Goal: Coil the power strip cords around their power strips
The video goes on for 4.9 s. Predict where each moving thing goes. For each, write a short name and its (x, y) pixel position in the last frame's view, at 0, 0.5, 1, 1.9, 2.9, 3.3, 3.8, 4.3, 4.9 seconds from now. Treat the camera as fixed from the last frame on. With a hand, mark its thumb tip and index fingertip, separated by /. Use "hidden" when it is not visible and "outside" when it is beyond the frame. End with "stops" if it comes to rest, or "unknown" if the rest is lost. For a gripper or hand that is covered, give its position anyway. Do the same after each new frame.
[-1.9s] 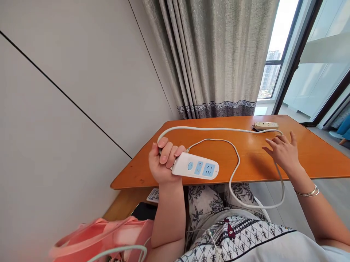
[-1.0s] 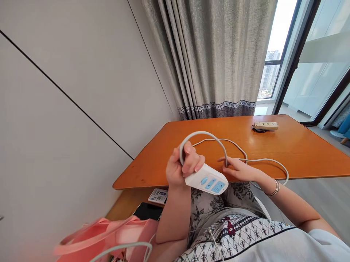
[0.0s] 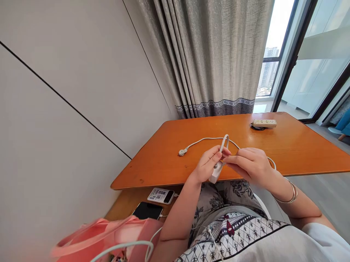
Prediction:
white power strip with blue sockets and white cord: (216, 172) (219, 188) (220, 192) (214, 170) (214, 176) (214, 191) (210, 197) (200, 181) (216, 187)
left hand: (223, 152)/(228, 156) (219, 151)/(223, 163) (223, 152)/(222, 164) (179, 143)/(192, 153) (215, 153)/(220, 155) (221, 158)/(222, 169) (184, 141)/(185, 155) (162, 140)/(163, 150) (187, 140)/(189, 152)
right hand: (229, 162)/(224, 161) (224, 147)/(225, 147) (224, 151)/(232, 156) (238, 165)/(230, 157) (224, 178)/(220, 173) (229, 160)/(220, 130) (243, 143)/(242, 142) (281, 137)/(285, 141) (236, 183)/(225, 160)

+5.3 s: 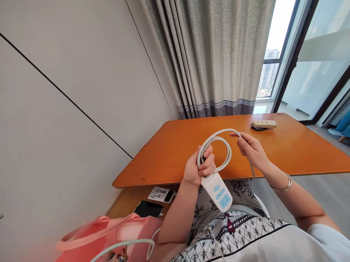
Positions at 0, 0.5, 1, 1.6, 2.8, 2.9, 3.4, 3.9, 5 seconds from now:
white power strip with blue sockets and white cord: (217, 192) (215, 175) (214, 165) (221, 190) (222, 198) (224, 195) (214, 164) (217, 169) (221, 189)
left hand: (202, 142)/(202, 157) (182, 132)/(189, 146) (200, 139)/(204, 147) (220, 148)/(225, 167) (213, 148)/(213, 158) (208, 145)/(209, 156) (177, 132)/(186, 144) (214, 148)/(216, 152) (198, 153)/(206, 163)
right hand: (237, 138)/(230, 139) (227, 167)/(221, 153) (232, 168)/(223, 161) (220, 155)/(221, 147) (233, 141)/(231, 157) (234, 148)/(227, 157) (240, 173)/(233, 160) (228, 174)/(224, 175) (230, 145)/(223, 153)

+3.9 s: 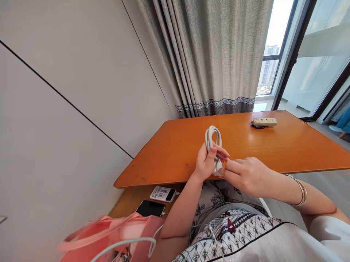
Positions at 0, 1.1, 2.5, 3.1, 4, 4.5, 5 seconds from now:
white power strip with blue sockets and white cord: (218, 168) (221, 188) (225, 184) (221, 190) (222, 166) (227, 158) (225, 149)
left hand: (214, 147)/(216, 152) (198, 153)/(206, 162) (198, 146)/(218, 155) (203, 151)/(208, 152) (207, 137)/(204, 138) (218, 142)/(216, 143) (217, 144)/(224, 148)
right hand: (228, 173)/(224, 174) (230, 144)/(223, 152) (205, 167)/(203, 148) (230, 139)/(221, 144) (230, 150)/(217, 155) (231, 163)/(228, 148) (233, 143)/(228, 146)

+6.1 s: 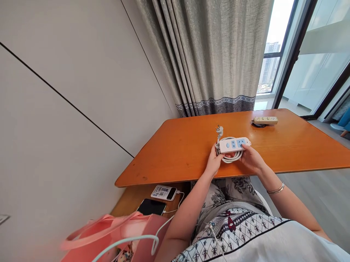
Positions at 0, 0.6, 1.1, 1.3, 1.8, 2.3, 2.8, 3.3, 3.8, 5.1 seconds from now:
white power strip with blue sockets and white cord: (234, 145) (244, 149) (276, 135) (280, 135) (276, 136) stops
left hand: (226, 154)/(220, 142) (230, 151)/(230, 141) (231, 151)/(229, 145) (232, 153)/(230, 147) (234, 157)/(233, 152) (234, 158)/(235, 154) (233, 160)/(235, 156) (223, 160)/(221, 153) (224, 160)/(221, 153) unknown
right hand: (240, 144)/(235, 142) (248, 152)/(244, 144) (278, 137)/(280, 134) (282, 137)/(284, 134) (277, 137)/(283, 136) (277, 138)/(289, 136) (241, 154)/(241, 146) (237, 158)/(237, 151) stops

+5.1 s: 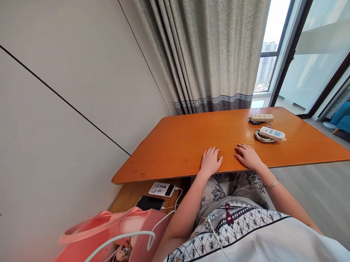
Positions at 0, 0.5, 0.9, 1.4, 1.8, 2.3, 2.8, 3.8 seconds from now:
white power strip with blue sockets and white cord: (272, 134) (272, 134) (272, 134) (272, 134) (272, 134) (270, 133) (253, 139) (270, 132)
right hand: (235, 154)/(234, 149) (235, 154)/(234, 149) (235, 154)/(235, 149) (235, 154)/(235, 148) (236, 154)/(235, 147) (266, 135)/(272, 126) (252, 136)/(249, 140) (271, 129)/(267, 131)

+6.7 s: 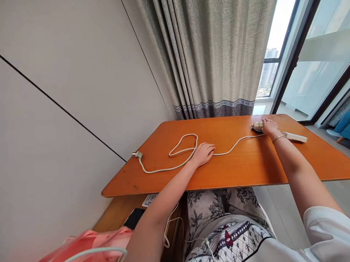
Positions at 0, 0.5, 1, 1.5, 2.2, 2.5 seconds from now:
cream power strip with black cord: (265, 127) (262, 125) (242, 105) (288, 93) (302, 129) (298, 140)
left hand: (213, 151)/(216, 150) (213, 152)/(217, 150) (239, 149)/(236, 134) (199, 120)/(187, 107) (175, 113)/(166, 92) (169, 112)/(165, 107)
right hand: (263, 128)/(262, 121) (257, 129)/(258, 122) (236, 111)/(238, 92) (278, 103)/(292, 83) (297, 135)/(297, 124) (300, 147)/(292, 138)

